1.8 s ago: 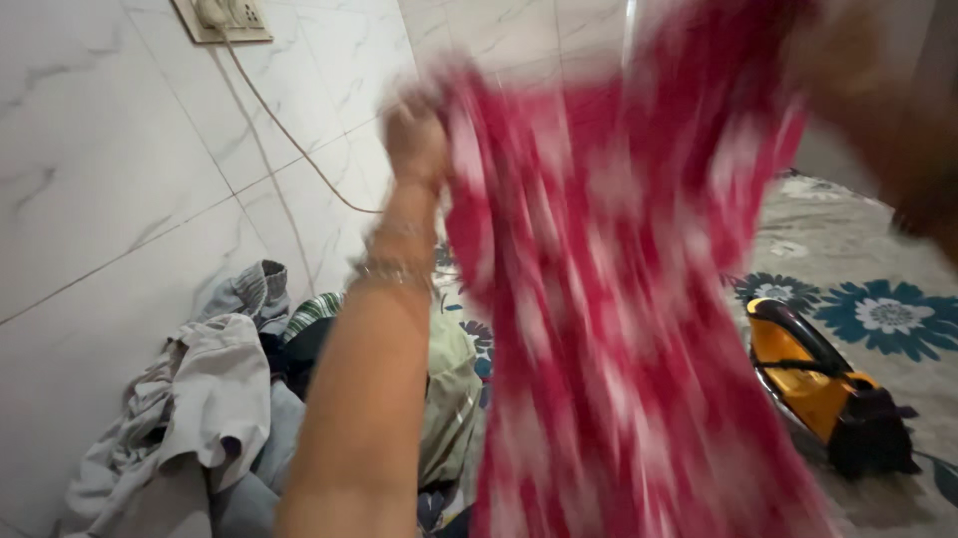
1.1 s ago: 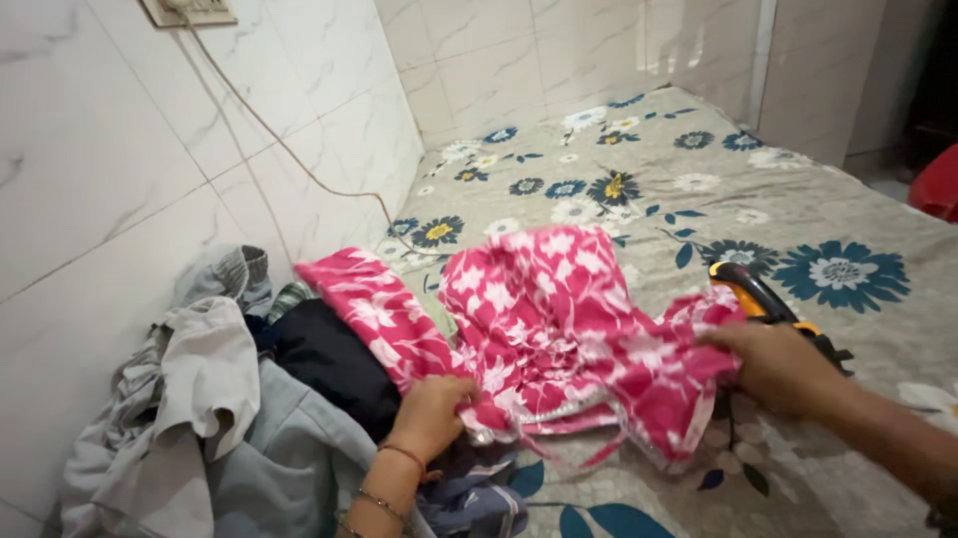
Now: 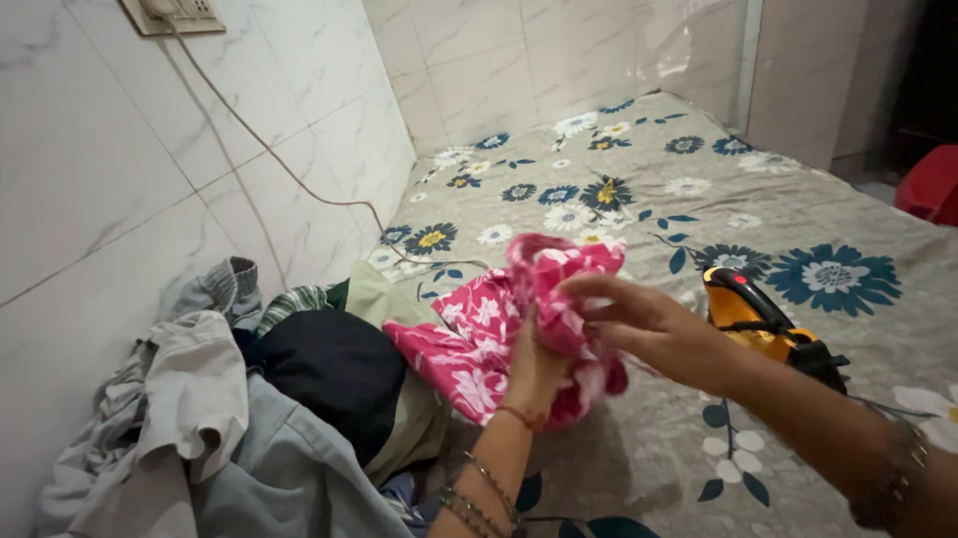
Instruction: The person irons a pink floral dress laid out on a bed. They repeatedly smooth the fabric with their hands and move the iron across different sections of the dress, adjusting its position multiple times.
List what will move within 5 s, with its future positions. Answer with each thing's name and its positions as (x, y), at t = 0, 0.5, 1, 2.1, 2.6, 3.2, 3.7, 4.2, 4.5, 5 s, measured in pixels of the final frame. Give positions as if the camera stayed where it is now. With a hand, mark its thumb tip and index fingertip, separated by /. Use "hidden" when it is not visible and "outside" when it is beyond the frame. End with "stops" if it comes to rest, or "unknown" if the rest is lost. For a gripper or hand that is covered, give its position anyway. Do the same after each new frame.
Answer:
pink floral dress: (524, 329) (550, 261) (562, 190) (567, 341) (586, 357) (655, 365) (621, 346) (622, 322) (631, 316) (630, 312)
orange and black iron: (763, 332) (763, 332) (763, 332) (763, 332) (817, 319) (900, 293) hidden hidden hidden hidden
iron's white power cord: (370, 206) (370, 206) (370, 206) (370, 206) (370, 206) (370, 206) (370, 206) (408, 205) (449, 194) (430, 230)
left hand: (572, 327)/(564, 300) (430, 227)/(460, 231) (451, 108)/(462, 104) (680, 453)/(641, 377) (752, 424)/(748, 388) (659, 354)/(633, 323) (612, 354)/(590, 334) (618, 358)/(595, 334) (617, 363)/(596, 338) (617, 354)/(606, 340)
right hand: (612, 320)/(585, 287) (721, 278)/(707, 273) (703, 67)/(684, 72) (757, 306)/(776, 272) (809, 294)/(821, 297) (872, 250)/(875, 226) (704, 336)/(710, 348) (717, 220)/(721, 217) (720, 212)/(718, 200) (678, 208)/(672, 204)

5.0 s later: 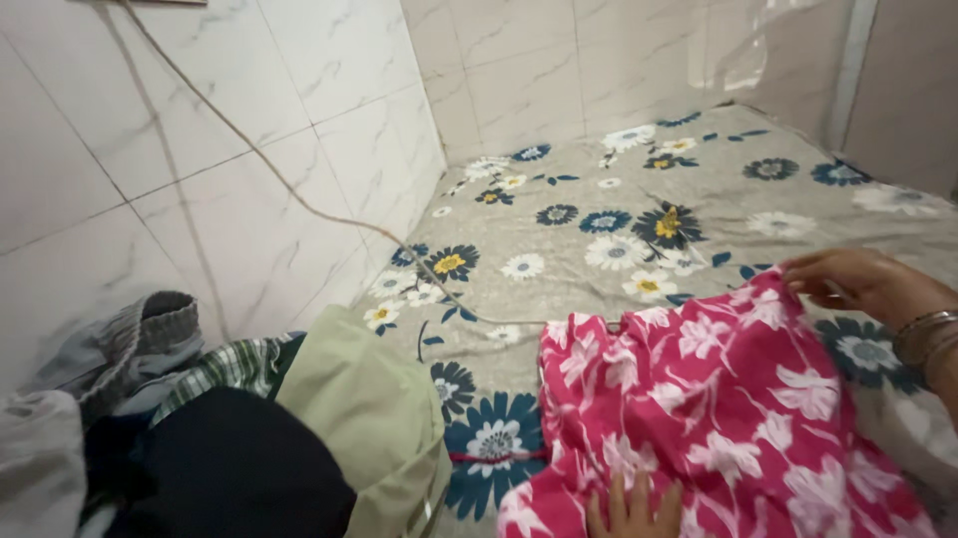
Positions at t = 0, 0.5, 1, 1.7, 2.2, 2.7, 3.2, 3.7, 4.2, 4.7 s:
pink floral dress: (711, 426) (719, 440) (737, 497) outside outside outside (723, 483) (722, 455) (679, 440) (698, 446)
iron's white power cord: (427, 269) (461, 214) (508, 294) stops
left hand: (691, 501)/(673, 474) outside/(677, 483) outside/(671, 487) outside outside outside (555, 389)/(533, 406) (557, 317)/(566, 319) (504, 333)/(492, 316) (536, 360)/(519, 333)
right hand: (793, 271)/(781, 262) (865, 294)/(852, 255) outside/(734, 488) outside outside outside (828, 374)/(842, 402) (798, 292)/(779, 304) (766, 298)/(757, 278) (803, 300)/(776, 279)

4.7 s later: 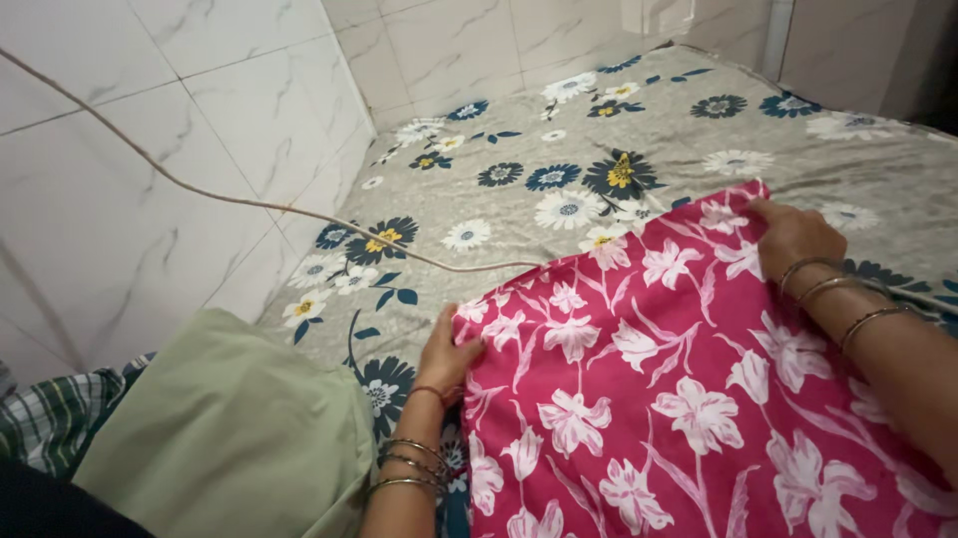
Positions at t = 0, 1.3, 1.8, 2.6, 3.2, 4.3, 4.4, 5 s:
pink floral dress: (674, 418) (672, 458) (703, 468) (691, 468) (669, 461) outside outside outside
left hand: (481, 341)/(458, 311) (475, 350)/(476, 335) (545, 409)/(560, 369) (544, 400)/(535, 358) (482, 393)/(443, 387) outside outside outside
right hand: (777, 236)/(744, 215) (807, 357)/(811, 349) (813, 375)/(819, 360) (814, 386)/(826, 359) (808, 373)/(824, 362) outside outside unknown

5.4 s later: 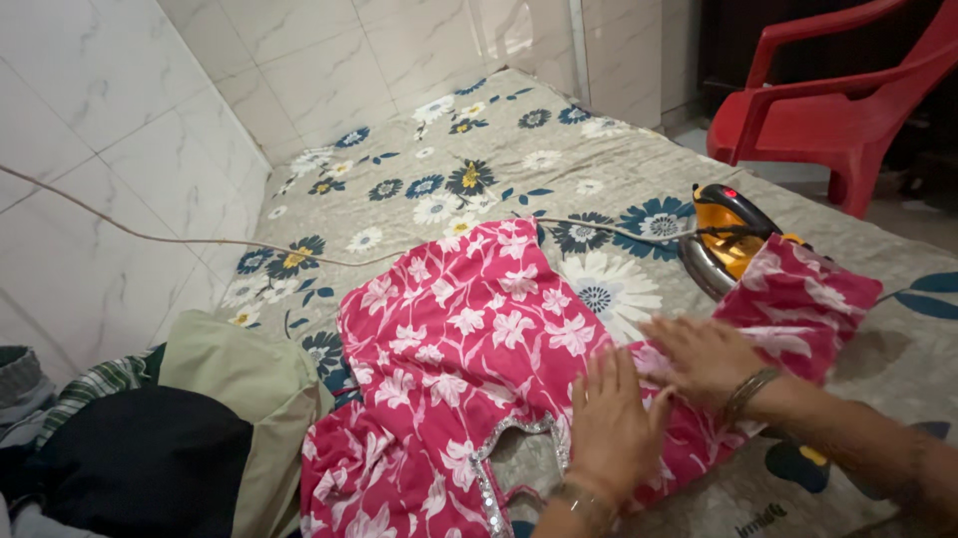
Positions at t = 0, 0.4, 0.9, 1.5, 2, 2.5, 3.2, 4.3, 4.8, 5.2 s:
orange and black iron: (737, 236) (737, 236) (737, 236) (737, 236) (737, 236) (730, 239) (767, 124) (763, 380) (754, 372) (754, 372)
iron's white power cord: (352, 265) (352, 265) (352, 265) (352, 265) (352, 265) (352, 265) (352, 265) (352, 265) (565, 331) (561, 290)
left hand: (670, 402)/(613, 357) (679, 414)/(600, 366) (716, 417)/(639, 366) (723, 425)/(640, 374) (720, 428)/(635, 372) (718, 426)/(634, 371) (716, 424)/(633, 368) (688, 428)/(628, 371) (592, 359)/(608, 362) (584, 282)/(581, 283)
right hand: (659, 371)/(650, 316) (663, 413)/(656, 356) (673, 421)/(660, 365) (682, 422)/(669, 368) (686, 342)/(674, 294) (725, 225)/(737, 212) (753, 98)/(766, 96) (738, 316)/(745, 331) (813, 357)/(770, 322) (799, 345)/(765, 309)

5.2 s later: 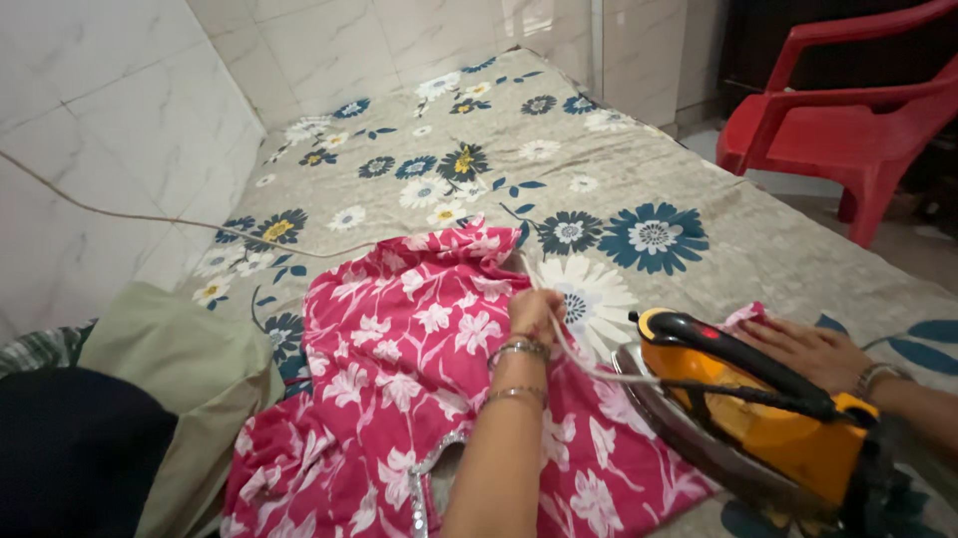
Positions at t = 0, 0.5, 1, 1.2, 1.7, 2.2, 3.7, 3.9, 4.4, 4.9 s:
pink floral dress: (434, 374) (434, 374) (434, 374) (434, 374) (434, 374) (471, 370) (438, 356) (452, 354) stops
iron's white power cord: (539, 291) (587, 248) (475, 232) (442, 221) (546, 226) (391, 307) (297, 300) (330, 302) (370, 295) (389, 276)
left hand: (554, 291)/(551, 291) (587, 173)/(574, 156) (522, 203)/(500, 212) (477, 192)/(453, 214) (532, 254)/(524, 228) (474, 238)/(469, 239) (379, 300)/(361, 286) (389, 282)/(374, 276) (419, 262)/(402, 271) (442, 249)/(441, 248)
right hand: (777, 380)/(745, 336) (764, 374)/(733, 328) (766, 381)/(736, 332) (763, 381)/(733, 332) (761, 374)/(731, 328) (764, 381)/(739, 335) (534, 256)/(530, 252) (528, 281)/(533, 274) (540, 284)/(529, 263) (525, 275)/(540, 270)

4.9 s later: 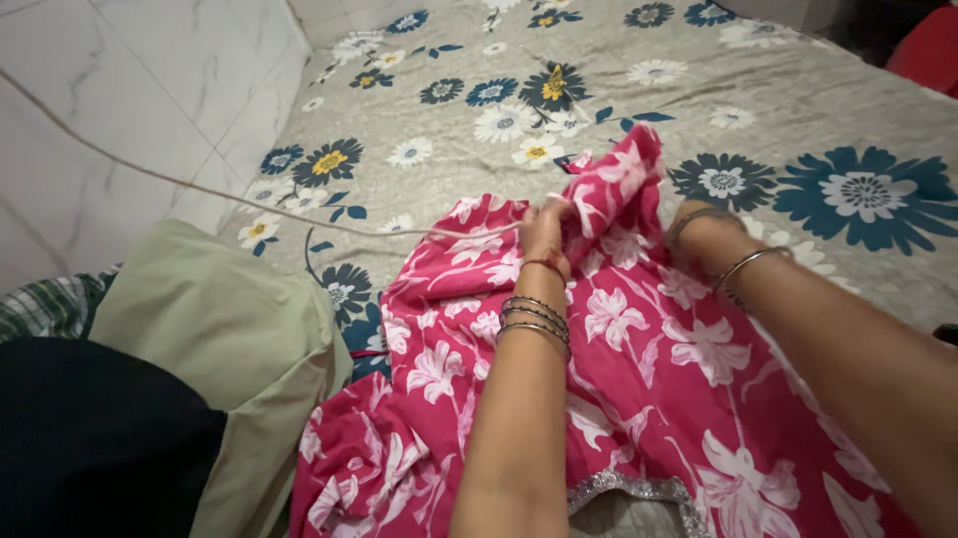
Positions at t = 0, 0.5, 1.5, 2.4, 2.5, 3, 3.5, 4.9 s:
pink floral dress: (584, 359) (582, 337) (558, 351) outside (588, 530) (559, 495) (560, 490) (589, 441)
orange and black iron: (948, 338) (948, 338) (948, 338) (948, 338) (948, 338) (948, 338) (948, 338) outside
iron's white power cord: (479, 233) (462, 157) (493, 459) outside stops
left hand: (560, 203)/(554, 201) (537, 136)/(522, 120) (590, 282)/(569, 231) outside/(683, 438) (747, 509)/(657, 428) (758, 503)/(690, 427) (794, 531)/(715, 458) outside/(790, 471)
right hand: (669, 246)/(688, 241) (687, 117)/(689, 110) (601, 492)/(546, 475) outside/(738, 442) (731, 527)/(728, 441) outside/(710, 443) outside/(704, 444) outside

